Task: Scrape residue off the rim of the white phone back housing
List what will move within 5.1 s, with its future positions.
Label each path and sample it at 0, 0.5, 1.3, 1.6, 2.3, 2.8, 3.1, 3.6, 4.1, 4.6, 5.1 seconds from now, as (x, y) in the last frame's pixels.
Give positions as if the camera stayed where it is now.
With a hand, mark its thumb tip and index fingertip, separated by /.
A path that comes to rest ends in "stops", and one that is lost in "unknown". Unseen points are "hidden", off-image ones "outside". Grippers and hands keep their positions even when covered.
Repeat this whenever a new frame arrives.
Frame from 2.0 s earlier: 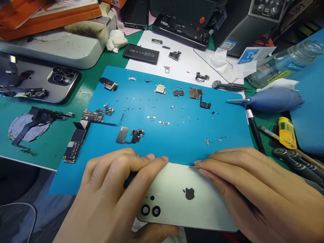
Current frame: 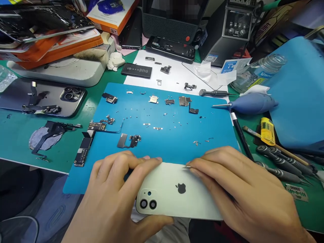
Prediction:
thin razor blade: (187, 167) (188, 164) (191, 164) (190, 164) (194, 166) (193, 167) (195, 167) (194, 161) (186, 164) stops
left hand: (156, 200)/(156, 160) (162, 201)/(156, 160) (161, 201)/(155, 160) (165, 202)/(158, 160) (159, 199)/(156, 161) (162, 199)/(161, 162) (160, 196)/(159, 162) (160, 197)/(158, 160) (159, 197)/(158, 162) stops
right hand: (200, 166)/(190, 167) (202, 165)/(191, 164) (202, 165)/(192, 161) (203, 165)/(192, 164) (205, 166)/(198, 165) (204, 163)/(196, 166) (202, 164)/(195, 167) (204, 160)/(196, 163) (193, 165)/(188, 165) (200, 165)/(187, 163) (198, 164)/(189, 165)

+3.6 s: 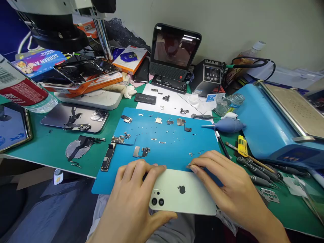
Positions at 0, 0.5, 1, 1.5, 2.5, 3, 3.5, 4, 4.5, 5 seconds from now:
thin razor blade: (189, 167) (183, 170) (183, 169) (184, 170) (219, 179) (234, 182) (250, 192) (225, 191) (224, 191) (222, 193)
right hand: (195, 166)/(190, 168) (189, 170)/(185, 171) (193, 171)/(184, 170) (192, 169)/(186, 171) unknown

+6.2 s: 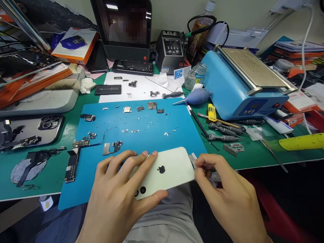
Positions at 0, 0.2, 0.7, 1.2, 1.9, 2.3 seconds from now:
right hand: (201, 164)/(199, 166) (200, 163)/(197, 164) (201, 167)/(199, 168) (199, 168)/(197, 167) (196, 159)/(193, 160) (197, 159)/(195, 160)

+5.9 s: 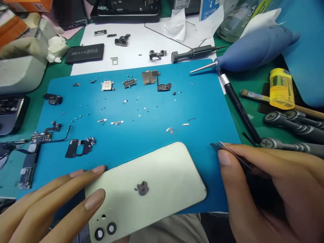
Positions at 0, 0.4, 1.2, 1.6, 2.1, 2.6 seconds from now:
white phone back housing: hidden hidden (109, 187) hidden (133, 210) (135, 204)
thin razor blade: (223, 148) (222, 148) (223, 152) (223, 152) (229, 152) (230, 154)
right hand: (217, 156)/(222, 146) (219, 154)/(225, 150) (223, 156)/(230, 151) (227, 160)/(229, 147) (234, 165)/(230, 153) (232, 160)/(229, 153)

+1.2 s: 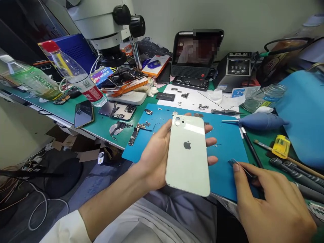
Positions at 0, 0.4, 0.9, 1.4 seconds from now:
white phone back housing: (187, 153) (180, 153) (188, 171) (192, 166)
left hand: (176, 119)/(205, 120) (172, 121)/(202, 123) (206, 152)/(210, 152) (197, 168)/(202, 152)

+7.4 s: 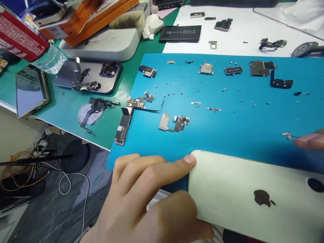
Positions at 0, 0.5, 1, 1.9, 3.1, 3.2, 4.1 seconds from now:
white phone back housing: (261, 199) (255, 195) (250, 192) (255, 195) (253, 200) (259, 201) hidden
thin razor blade: hidden hidden (217, 151) (240, 157) (209, 156) hidden hidden

